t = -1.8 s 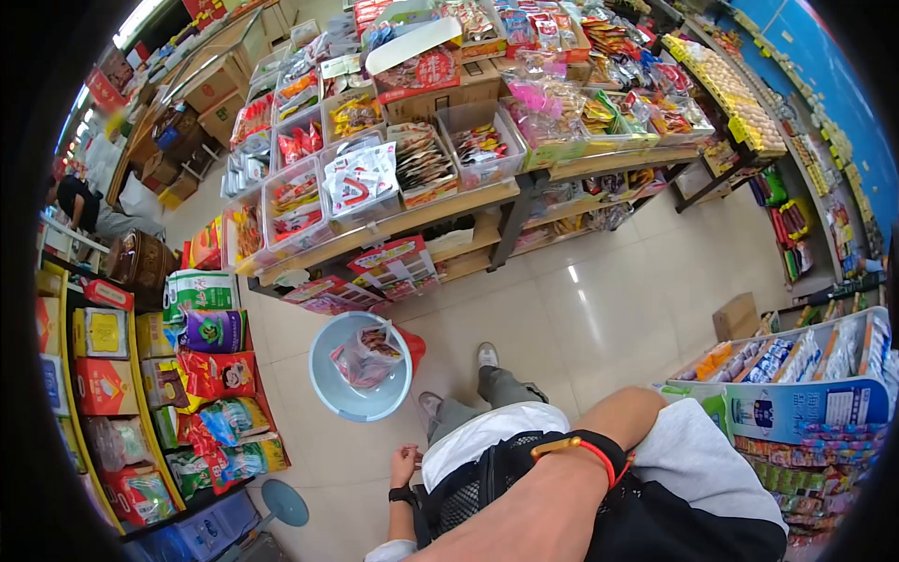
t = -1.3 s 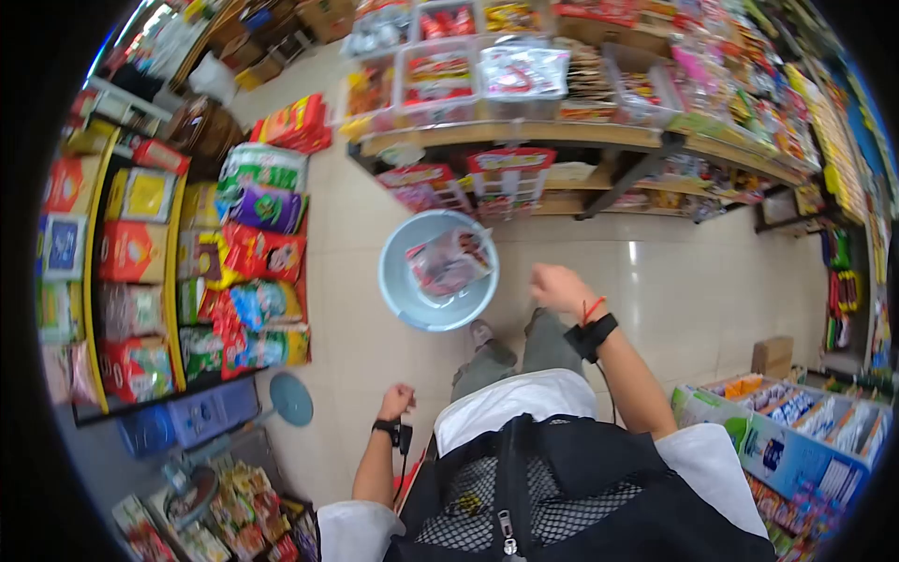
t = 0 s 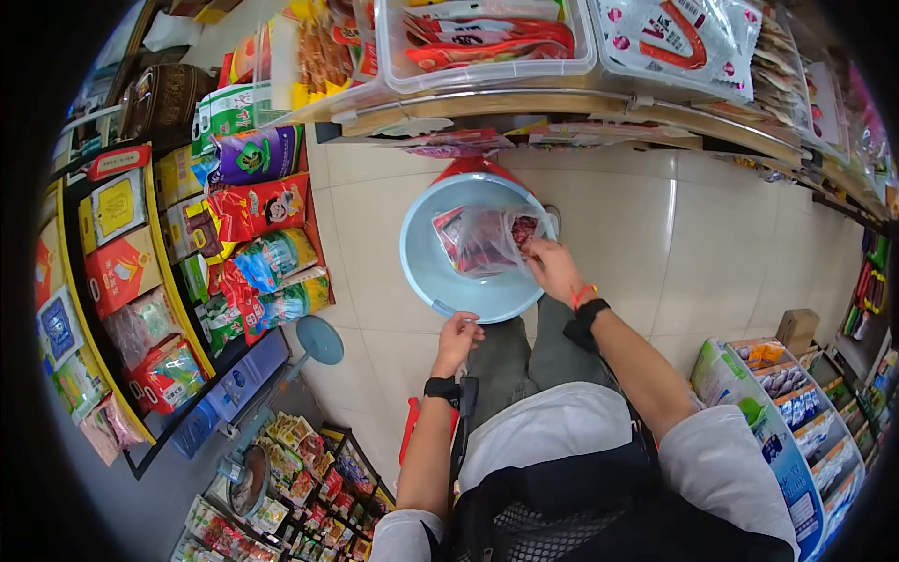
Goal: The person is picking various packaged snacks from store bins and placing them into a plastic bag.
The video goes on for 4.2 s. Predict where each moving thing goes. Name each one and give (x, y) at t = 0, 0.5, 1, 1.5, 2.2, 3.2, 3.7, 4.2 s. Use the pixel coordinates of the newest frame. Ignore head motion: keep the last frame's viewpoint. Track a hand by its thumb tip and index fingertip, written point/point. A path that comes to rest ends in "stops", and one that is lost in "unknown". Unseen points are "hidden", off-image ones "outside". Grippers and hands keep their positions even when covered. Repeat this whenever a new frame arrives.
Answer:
red meat snack packet: (523, 232) (576, 282) (440, 519) (597, 491) (843, 391) hidden hidden hidden
left hand: (474, 324)/(478, 319) (431, 367)/(435, 359) (412, 517)/(467, 471) (567, 488)/(587, 449) (793, 377)/(789, 333) unknown
right hand: (531, 261)/(528, 253) (613, 287)/(620, 289) (429, 540)/(420, 527) (645, 511)/(653, 490) (866, 392)/(877, 371) unknown

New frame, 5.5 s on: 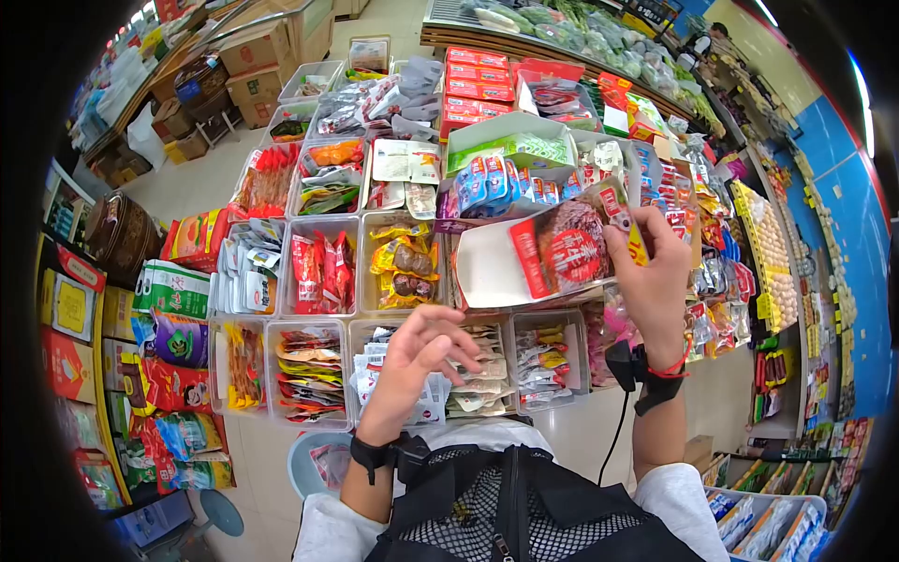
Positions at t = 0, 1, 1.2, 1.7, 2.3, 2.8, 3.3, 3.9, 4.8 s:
red meat snack packet: (573, 244) (552, 266) (552, 266) hidden hidden hidden hidden hidden hidden
red meat snack packet: hidden hidden hidden hidden hidden hidden (364, 476) (359, 515) outside
left hand: (452, 335)/(466, 322) (398, 394)/(408, 393) (417, 435)/(425, 436) (406, 524)/(411, 522) (380, 545)/(382, 540) (369, 474)/(369, 468) (357, 478)/(357, 473) (359, 525)/(347, 509) outside
right hand: (606, 234)/(617, 223) (560, 406)/(566, 400) (557, 445)/(562, 441) (520, 496)/(526, 495) (398, 495)/(397, 489) (374, 469)/(370, 461) (370, 479)/(365, 472) (381, 512)/(369, 509) outside

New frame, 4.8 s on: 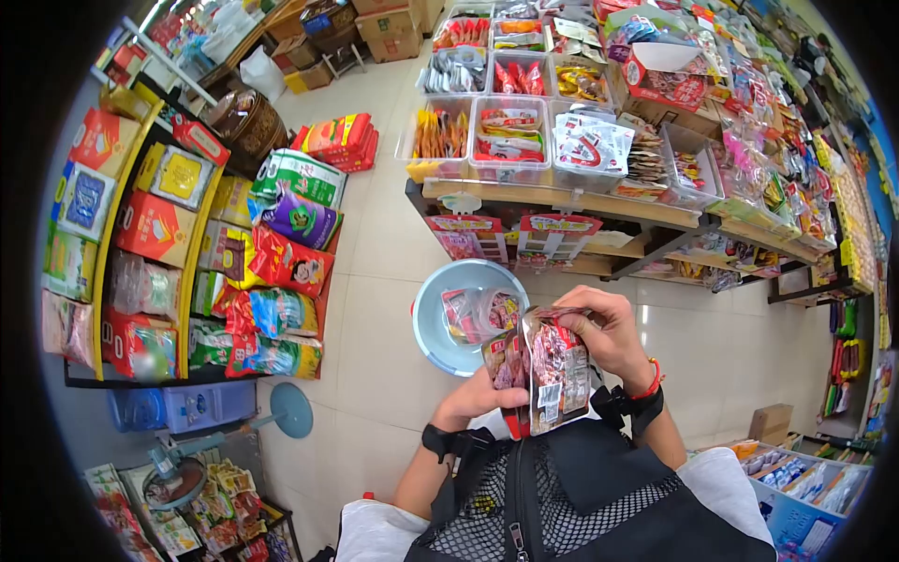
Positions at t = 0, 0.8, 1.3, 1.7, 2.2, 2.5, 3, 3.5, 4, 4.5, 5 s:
red meat snack packet: (551, 368) (717, 272) (741, 229) (739, 131) (693, 48) (688, 46) (683, 30) hidden hidden hidden hidden
red meat snack packet: hidden hidden hidden (685, 137) (640, 83) (635, 79) (642, 72) (690, 33) (683, 44) (684, 61) (681, 37)
left hand: (526, 397)/(541, 343) (713, 286)/(699, 272) (752, 266)/(725, 220) (705, 144)/(685, 131) (653, 84)/(650, 85) (647, 77)/(644, 81) (657, 73)/(651, 73) (637, 49)/(647, 73) (632, 54)/(641, 72) (638, 59)/(644, 73) (655, 74)/(655, 75)
right hand: (565, 321)/(559, 313) (730, 247)/(739, 227) (747, 233)/(746, 200) (743, 134)/(750, 116) (709, 50)/(716, 51) (700, 47)/(705, 45) (679, 41)/(681, 38) (711, 31)/(706, 30) (704, 45)/(701, 43) (704, 58)/(705, 57) (668, 54)/(664, 44)

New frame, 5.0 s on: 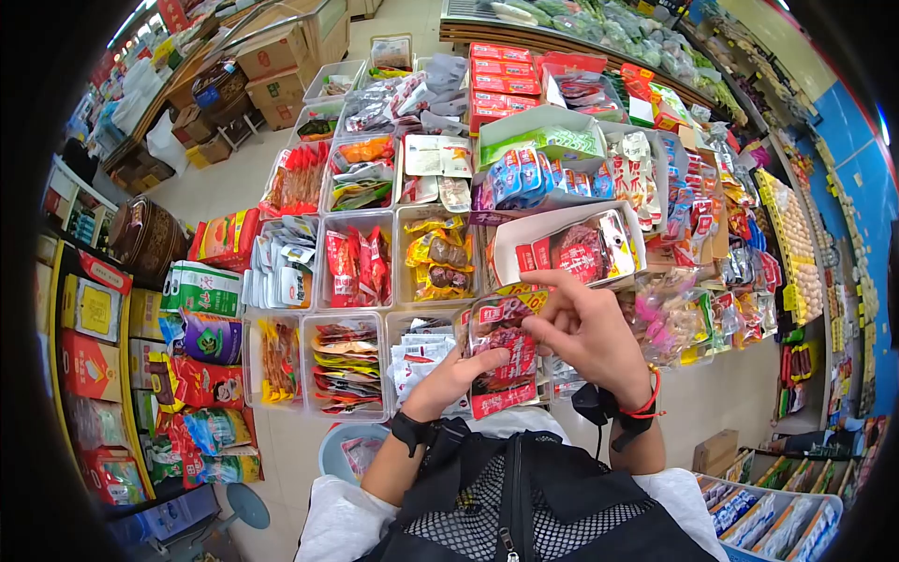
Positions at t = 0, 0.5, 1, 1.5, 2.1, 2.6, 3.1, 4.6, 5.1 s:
red meat snack packet: (503, 351) (502, 360) (564, 269) (584, 246) (577, 261) stops
left hand: (507, 351)/(518, 319) (510, 366)/(530, 329) (517, 316)/(508, 268) (587, 319)/(585, 280) (553, 350)/(556, 330) (497, 459)/(494, 465) (454, 493)/(455, 495) (386, 463)/(377, 453) (391, 476)/(384, 465)
right hand: (535, 322)/(536, 287) (538, 326)/(547, 310) (618, 255)/(625, 258) (616, 235)/(627, 240) (601, 331)/(605, 329) (601, 430)/(599, 440) (573, 474)/(572, 465) (396, 468)/(400, 455) (402, 470)/(403, 465)

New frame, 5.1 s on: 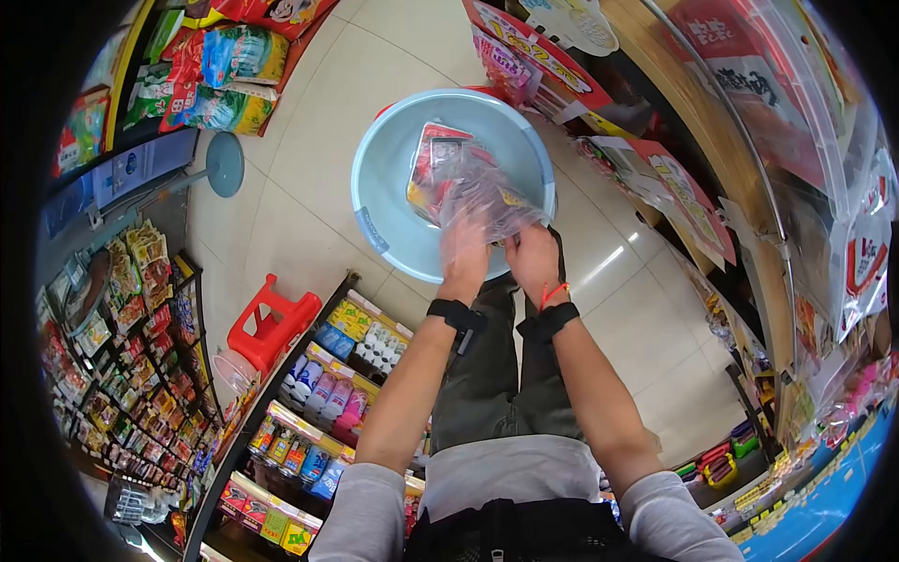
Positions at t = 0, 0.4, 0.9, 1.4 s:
clear plastic bag of snacks: (468, 187) (470, 193) (474, 218) (474, 218)
red meat snack packet: (508, 229) (519, 252) (565, 483) outside
left hand: (482, 231)/(487, 207) (508, 256)/(510, 245) (571, 464)/(575, 448) (702, 558)/(727, 531)
right hand: (508, 234)/(513, 227) (539, 259)/(533, 250) (627, 463)/(628, 453) outside/(787, 548)

